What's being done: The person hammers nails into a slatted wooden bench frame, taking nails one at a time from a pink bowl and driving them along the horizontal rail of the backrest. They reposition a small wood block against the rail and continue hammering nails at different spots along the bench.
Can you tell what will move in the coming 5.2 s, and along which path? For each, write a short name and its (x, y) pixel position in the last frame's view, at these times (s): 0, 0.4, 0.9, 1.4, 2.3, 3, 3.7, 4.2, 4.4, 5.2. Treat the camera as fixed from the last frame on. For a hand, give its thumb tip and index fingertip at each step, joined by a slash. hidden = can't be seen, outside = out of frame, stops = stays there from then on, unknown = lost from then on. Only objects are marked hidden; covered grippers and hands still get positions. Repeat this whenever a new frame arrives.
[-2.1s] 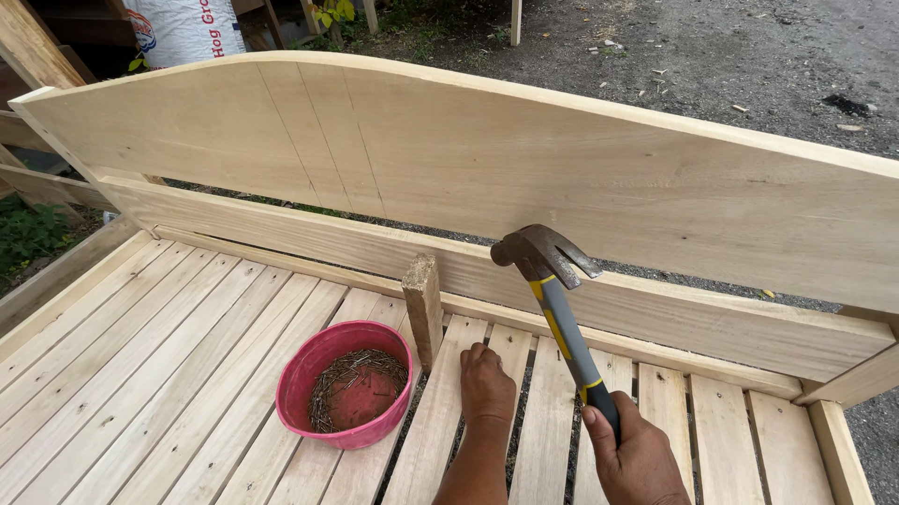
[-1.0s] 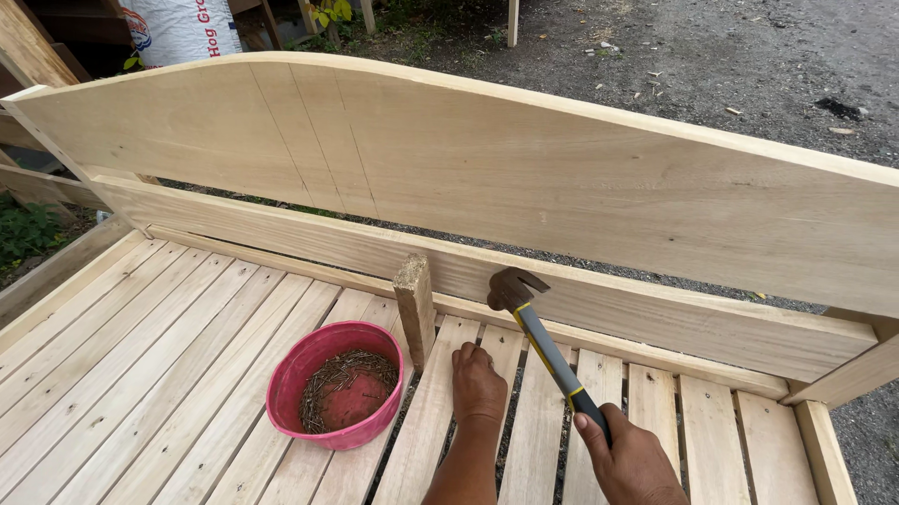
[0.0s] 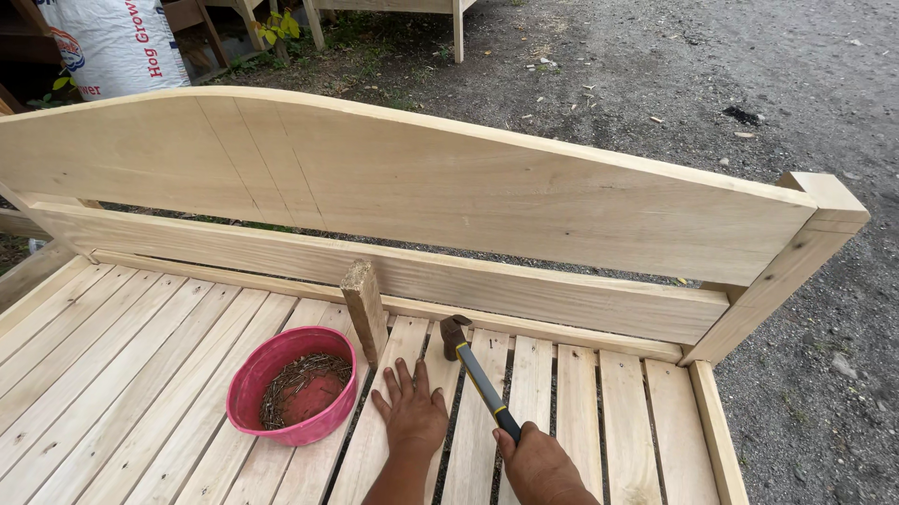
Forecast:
claw hammer with grey, black and yellow handle: (487, 390) (482, 392) (478, 387) (482, 386) (486, 388) (492, 392) (516, 405) (561, 408) (581, 408) (610, 423)
small metal nail: hidden hidden hidden hidden hidden hidden hidden (364, 338) (452, 345) (539, 354)
left hand: (436, 392)/(417, 360) (450, 413)/(414, 366) (457, 413)/(412, 366) (376, 349)/(369, 357) (336, 380)/(347, 366) (345, 354)/(345, 349) (327, 348)/(326, 345) (375, 330)/(370, 329) (455, 338)/(452, 337) (544, 355)/(545, 353)
right hand: (500, 428)/(524, 454) (500, 435)/(523, 458) (491, 425)/(515, 447) (493, 421)/(517, 448) (498, 426)/(523, 454) (511, 431)/(537, 453) (538, 444)/(561, 467) (584, 443)/(607, 468) (606, 442)/(631, 470) (627, 470)/outside

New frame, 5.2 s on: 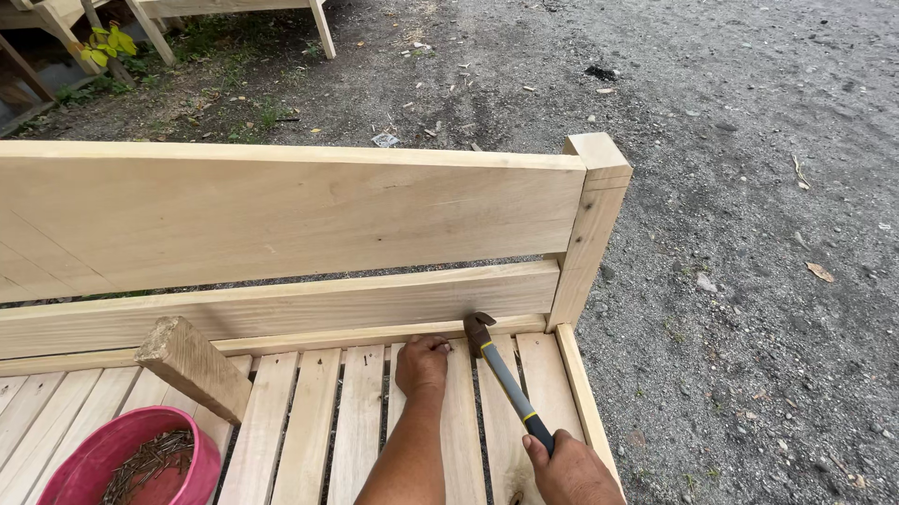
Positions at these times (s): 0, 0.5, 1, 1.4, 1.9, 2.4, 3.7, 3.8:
claw hammer with grey, black and yellow handle: (514, 394) (512, 407) (509, 409) (507, 398) (512, 388) (511, 380) (503, 356) (504, 351)
left hand: (445, 344)/(446, 343) (447, 348)/(450, 347) (452, 352)/(452, 350) (447, 350)/(450, 348) (446, 369)/(450, 366) (454, 377)/(453, 372) (437, 390)/(445, 388) (439, 387)/(446, 387)
right hand: (534, 435)/(558, 463) (510, 472)/(533, 475) (513, 470)/(536, 471) (521, 456)/(545, 459) (525, 439)/(548, 447) (521, 436)/(547, 444) (517, 418)/(542, 428) (518, 415)/(541, 425)

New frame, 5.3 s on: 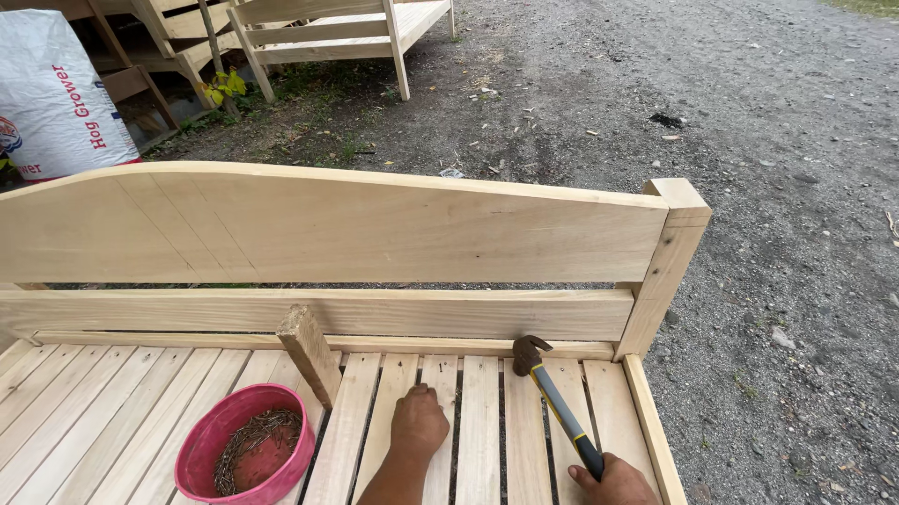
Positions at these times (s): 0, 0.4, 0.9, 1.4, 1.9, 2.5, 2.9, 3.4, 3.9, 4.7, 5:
claw hammer with grey, black and yellow handle: (563, 414) (516, 410) (504, 422) (493, 399) (492, 405) (487, 397) (484, 384) (469, 388) (473, 395) stops
left hand: (435, 412)/(436, 395) (427, 417)/(436, 390) (434, 423)/(437, 389) (436, 419)/(441, 389) (455, 442)/(437, 394) (440, 454)/(424, 394) (441, 450)/(414, 410) (439, 464)/(413, 428) (428, 469)/(420, 420) (463, 479)/(447, 395) (432, 500)/(424, 415)
right hand: (566, 465)/(593, 478) (521, 461)/(547, 479) (508, 473)/(537, 488) (496, 445)/(525, 461) (498, 449)/(522, 470) (500, 435)/(526, 450) (502, 416)/(526, 427) (495, 418)/(509, 411) (492, 426)/(512, 420) (492, 448)/(519, 446) (489, 441)/(513, 435)

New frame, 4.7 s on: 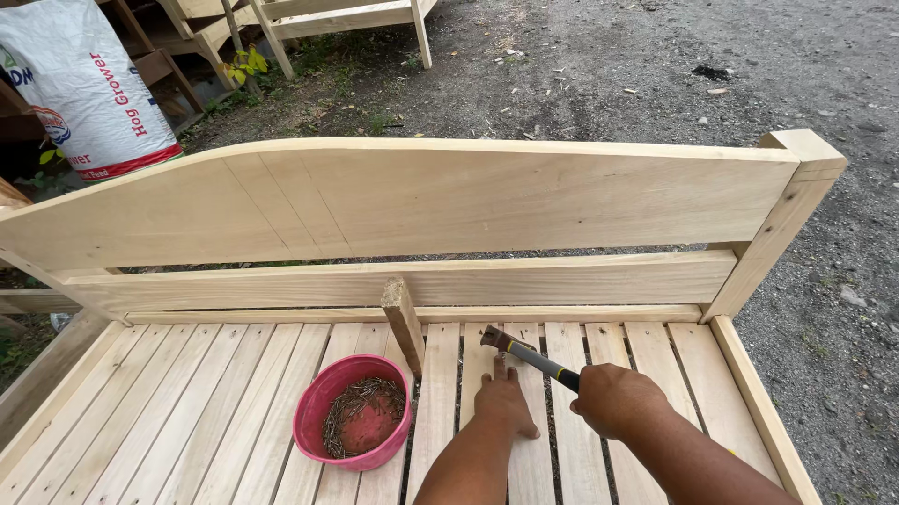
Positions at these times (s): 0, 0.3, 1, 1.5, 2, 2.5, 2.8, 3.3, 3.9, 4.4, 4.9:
claw hammer with grey, black and yellow handle: (548, 366) (551, 367) (523, 352) (528, 359) (527, 352) (530, 345) (526, 343) (528, 342) (518, 326) (525, 343) (503, 334)
left hand: (535, 440)/(510, 362) (508, 460)/(490, 381) (505, 465)/(495, 387) (503, 465)/(490, 384) (502, 463)/(492, 385) (498, 468)/(488, 390) (501, 472)/(490, 392) (490, 452)/(483, 397) (501, 427)/(493, 376) (502, 447)/(495, 394) (513, 437)/(507, 399)
right hand: (573, 411)/(600, 408) (570, 404)/(592, 398) (541, 388)/(561, 383) (543, 396)/(563, 390) (542, 386)/(564, 380) (543, 373)/(567, 367) (539, 372)/(558, 362) (543, 369)/(561, 361) (545, 342)/(547, 337) (550, 357)/(556, 355) (522, 355)/(530, 350)

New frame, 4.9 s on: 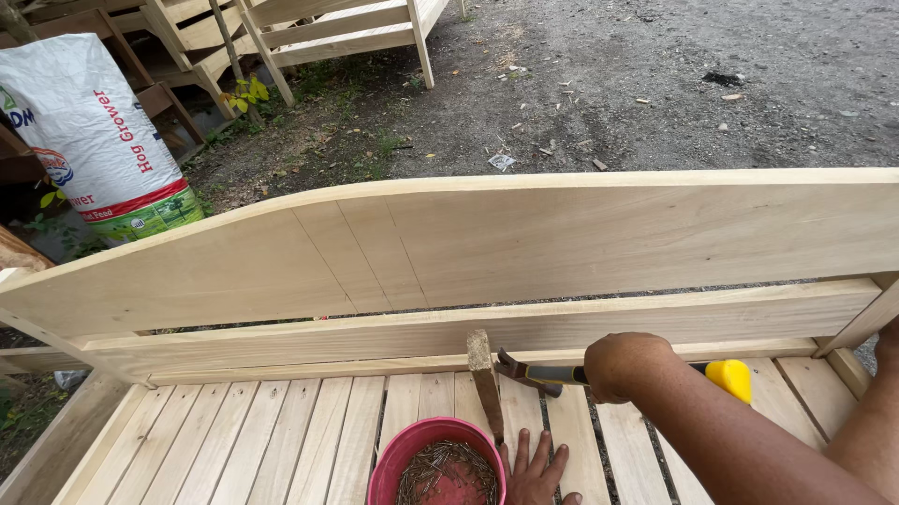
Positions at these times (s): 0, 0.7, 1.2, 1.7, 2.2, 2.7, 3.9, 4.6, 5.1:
claw hammer with grey, black and yellow handle: (579, 375) (566, 377) (581, 376) (562, 377) (557, 385) (574, 377) (579, 382) (578, 383) (581, 391)
small wood block: (486, 382) (489, 372) (484, 357) (482, 364) (491, 418) (515, 387) (466, 288) (332, 400) (223, 451)
left hand: (594, 489)/(575, 443) (550, 410)/(527, 390) (505, 358)/(466, 339) (505, 357)/(487, 342) (511, 410)/(497, 378) (533, 376)/(516, 354) (472, 290)/(474, 265) (417, 392)/(422, 365) (411, 425)/(410, 416)
right hand: (607, 399)/(611, 391) (573, 398)/(578, 386) (583, 401)/(586, 387) (573, 407)/(579, 391) (565, 424)/(574, 401) (587, 399)/(591, 386) (608, 402)/(608, 399) (614, 399)/(613, 405) (611, 417)/(614, 405)

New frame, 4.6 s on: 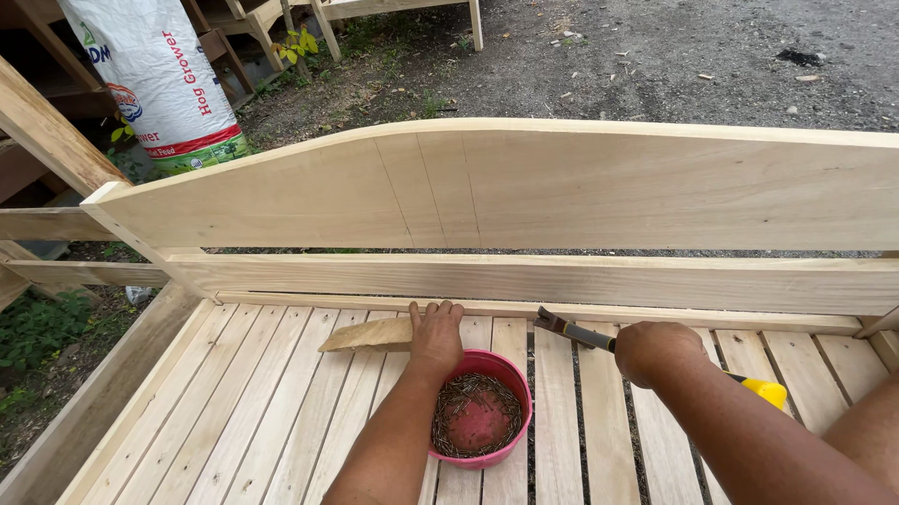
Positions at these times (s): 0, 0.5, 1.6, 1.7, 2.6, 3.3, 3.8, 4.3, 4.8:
claw hammer with grey, black and yellow handle: (608, 344) (611, 351) (465, 351) (463, 352) (455, 342) (449, 362) (438, 375) (443, 376) (472, 381)
pink bowl of nails: (476, 408) (467, 405) (320, 337) stops
small wood block: (374, 335) (267, 356) stops
left hand: (450, 338)/(457, 315) (442, 367)/(441, 360) (389, 410)/(352, 382) (390, 411)/(351, 384) (394, 412)/(353, 381) (394, 412)/(359, 386) (397, 398)/(361, 369) (385, 426)/(367, 390) (369, 338)/(375, 318)
right hand: (643, 361)/(640, 367) (638, 376)/(641, 367) (470, 372)/(492, 367) (468, 376)/(489, 372) (469, 360)/(473, 346) (422, 385)/(444, 354) (421, 427)/(438, 376) (426, 413)/(438, 371) (453, 405)/(460, 379)

